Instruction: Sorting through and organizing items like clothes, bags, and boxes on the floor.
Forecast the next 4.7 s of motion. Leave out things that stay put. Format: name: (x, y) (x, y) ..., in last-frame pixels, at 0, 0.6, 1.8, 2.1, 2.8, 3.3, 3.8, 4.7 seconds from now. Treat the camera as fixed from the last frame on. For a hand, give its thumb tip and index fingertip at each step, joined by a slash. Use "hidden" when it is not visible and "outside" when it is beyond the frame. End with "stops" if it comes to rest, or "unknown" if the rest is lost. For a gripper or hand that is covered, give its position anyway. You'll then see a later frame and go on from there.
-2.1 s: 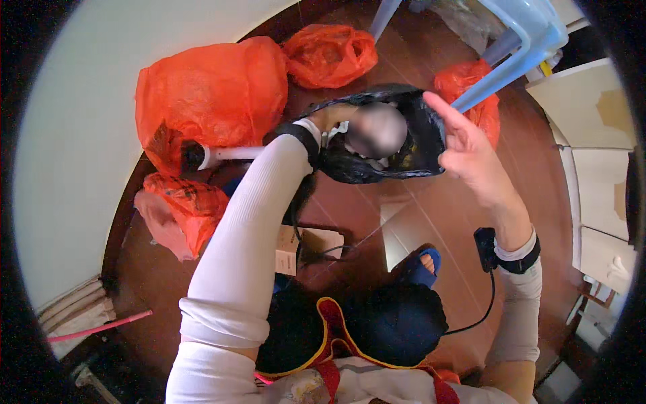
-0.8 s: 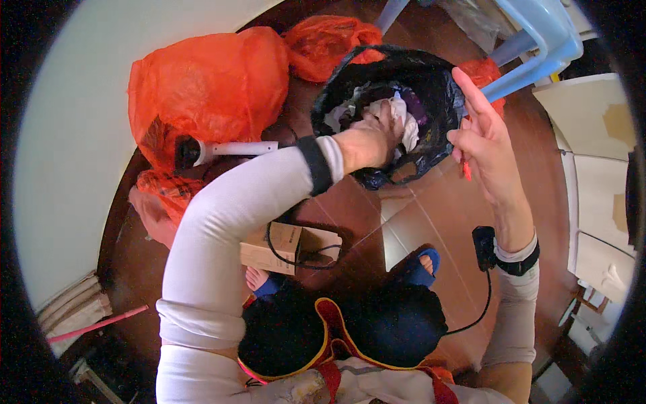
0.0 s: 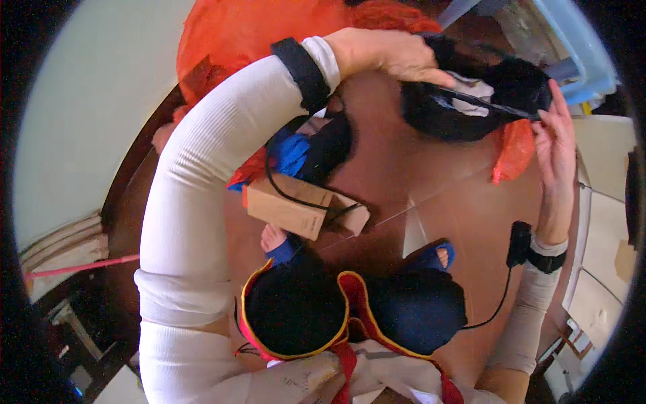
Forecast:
bin lined with black bag: (476, 91) (456, 72) (419, 72) stops
white hair dryer: (257, 96) (257, 96) (257, 96) (257, 96) (275, 94) (285, 99) (253, 100) outside
red plastic bag with plaid contents: (216, 135) (216, 135) (203, 138) (222, 131) (329, 133) (341, 170) (296, 175) (296, 175)
left hand: (448, 89)/(427, 78) (332, 164)/(332, 143) (188, 107)/(199, 107) (188, 93)/(189, 82) (288, 108)/(297, 97) (297, 109)/(307, 88) (267, 122)/(273, 111) (242, 123)/(248, 116)
right hand: (543, 110)/(545, 79) (521, 98)/(523, 68) (243, 99)/(240, 57) (261, 77)/(252, 60) (393, 141)/(357, 126) (385, 225)/(358, 192) (282, 141)/(287, 107) (264, 6)/(264, 2)

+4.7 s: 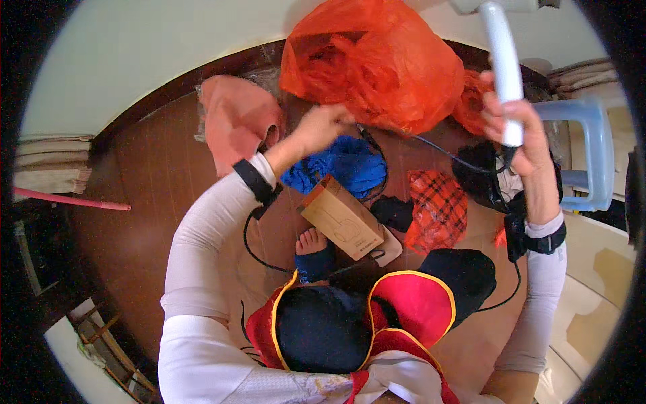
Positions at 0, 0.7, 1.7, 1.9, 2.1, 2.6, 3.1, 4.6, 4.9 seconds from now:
white hair dryer: (497, 35) (404, 55) (509, 35) (428, 49) (435, 63) (533, 50) (401, 66) (398, 163) (413, 168)
red plastic bag with plaid contents: (436, 210) (436, 210) (436, 210) (436, 210) (436, 210) (436, 210) (436, 210) (453, 175) (442, 200)
left hand: (348, 128)/(352, 123) (388, 77)/(394, 74) (384, 36)/(408, 59) (407, 36)/(418, 42) (410, 49)/(417, 55) (405, 154)/(394, 157) (440, 99)/(434, 105) (384, 209)/(396, 181) (398, 210)/(413, 177)
right hand: (507, 106)/(479, 77) (421, 147)/(407, 113) (498, 104)/(487, 77) (437, 147)/(418, 113) (436, 142)/(421, 125) (528, 105)/(509, 88) (416, 162)/(417, 120) (455, 170)/(459, 170) (461, 172)/(464, 173)

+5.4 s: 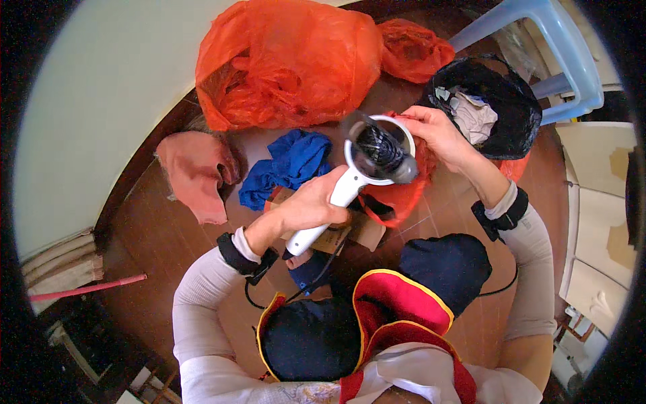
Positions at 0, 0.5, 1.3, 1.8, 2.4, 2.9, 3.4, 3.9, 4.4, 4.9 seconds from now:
white hair dryer: (358, 174) (351, 158) (368, 138) (360, 136) (349, 153) (350, 160) (352, 155) (353, 148) (362, 144) (350, 141)
red plastic bag with plaid contents: (406, 182) (379, 134) (378, 114) (392, 157) (373, 147) (367, 150) (352, 140) (360, 151) (352, 155) (360, 138)
left hand: (351, 214)/(361, 175) (344, 191)/(334, 164) (350, 166)/(344, 142) (349, 168)/(351, 147) (345, 187)/(333, 159) (338, 200)/(333, 170) (348, 185)/(354, 166) (344, 155)/(338, 137) (346, 146)/(344, 139) (246, 173)/(243, 167)
right hand: (399, 119)/(391, 123) (401, 113)/(388, 111) (374, 137)/(368, 121) (344, 107)/(336, 94) (374, 112)/(358, 111) (386, 129)/(363, 100) (342, 166)/(316, 136) (394, 139)/(362, 110) (379, 151)/(344, 109) (393, 114)/(369, 56)

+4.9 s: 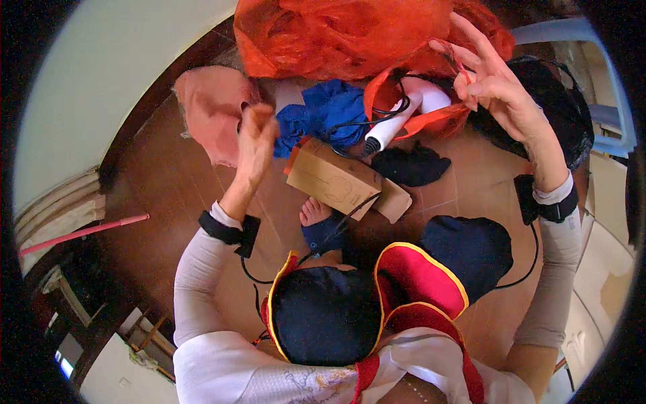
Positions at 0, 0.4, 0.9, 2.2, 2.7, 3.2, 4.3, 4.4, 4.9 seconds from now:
white hair dryer: (411, 104) (413, 102) (416, 100) (386, 144) (381, 144) hidden hidden hidden hidden
red plastic bag with plaid contents: (424, 104) (416, 96) (424, 94) (447, 116) (429, 101) (402, 68) (411, 82) (414, 93) (400, 77)
brown cardboard box: (335, 180) (344, 181) (339, 186) (440, 23) (340, 5) (369, 143) (368, 134) (355, 135) (324, 129)
left hand: (274, 117)/(272, 110) (332, 163)/(318, 141) (321, 165)/(321, 142) (404, 15)/outside outside/(369, 4) (357, 114)/(379, 99) (384, 101)/(383, 110) (383, 109)/(373, 111) (353, 92)/(354, 78)
right hand: (470, 89)/(446, 19) (465, 78)/(449, 25) (476, 92)/(465, 27) (489, 34)/(443, 28) (477, 23)/(430, 34) (478, 53)/(458, 27) (374, 185)/(365, 74) (362, 179)/(352, 81) (359, 140)/(350, 81)

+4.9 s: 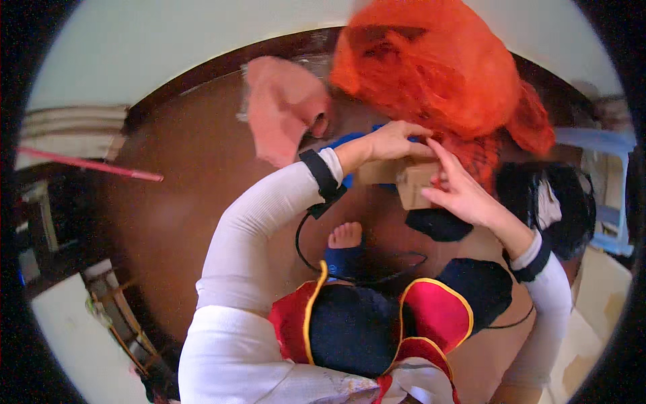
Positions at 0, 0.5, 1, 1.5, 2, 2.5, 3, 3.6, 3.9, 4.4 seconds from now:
white hair dryer: hidden hidden hidden hidden hidden hidden (469, 191) (273, 147) hidden hidden
red plastic bag with plaid contents: (469, 157) (463, 155) (461, 176) (461, 165) (461, 153) (470, 142) (486, 131) (336, 124) (270, 89) (257, 70)
brown cardboard box: (416, 182) (414, 176) (418, 176) (420, 177) (424, 176) (468, 179) (502, 170) (298, 70) (273, 40) (262, 26)
pink cloth: (286, 104) (275, 102) (248, 169) (290, 208) stops
large red plastic bag: (426, 66) (426, 66) (426, 66) (426, 66) (426, 66) (426, 66) (426, 66) (426, 66) (426, 66) (450, 76)
left hand: (423, 151)/(422, 137) (289, 119)/(285, 101) (245, 205)/(246, 190) (360, 146)/(367, 134) (381, 157)/(392, 144) (430, 177)/(444, 170) (471, 161)/(480, 154) (227, 67)/(259, 56) (202, 52)/(195, 40) (209, 14)/(210, 17)
right hand: (424, 194)/(429, 143) (442, 196)/(435, 160) (454, 171)/(447, 144) (464, 191)/(458, 169) (462, 193)/(453, 168) (503, 186)/(513, 139) (532, 165)/(528, 155) (360, 74)/(347, 70) (323, 55)/(328, 38) (471, 124)/(454, 89)

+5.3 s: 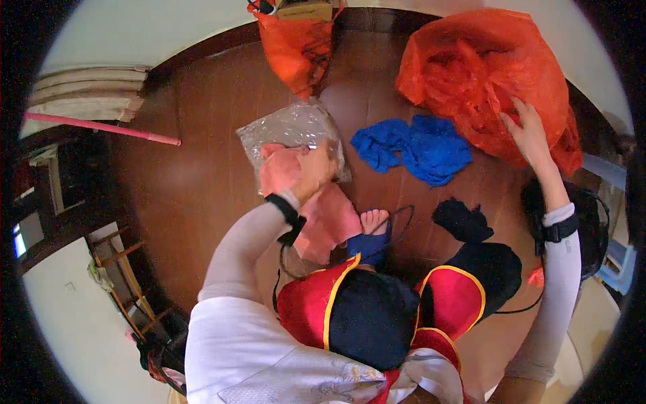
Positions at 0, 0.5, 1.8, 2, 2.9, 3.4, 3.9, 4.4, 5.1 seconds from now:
bin lined with black bag: (575, 227) (575, 227) (575, 227) (575, 227) (575, 227) (535, 187) (577, 227) stops
clear plastic bag: (291, 139) (375, 143) (389, 169) stops
large red plastic bag: (482, 83) (485, 92) (532, 101) (527, 106) (489, 91) (463, 75) (463, 75) (463, 75) (484, 88)
small red plastic bag: (568, 146) (568, 146) (568, 146) (568, 146) (568, 146) (568, 146) (581, 122) (565, 191) (367, 49)
small red plastic bag: (536, 276) (536, 276) (536, 276) (536, 276) (536, 276) (536, 276) (542, 270) (537, 257) (394, 97)
left hand: (337, 159)/(332, 144) (362, 205)/(368, 201) (468, 101)/(470, 79) (452, 90)/(455, 69) (496, 129)/(494, 123) (527, 114)/(530, 107) (547, 103)/(543, 97) (525, 215)/(545, 192) (336, 85)/(328, 64)
right hand: (508, 116)/(514, 95) (516, 121)/(530, 122) unknown

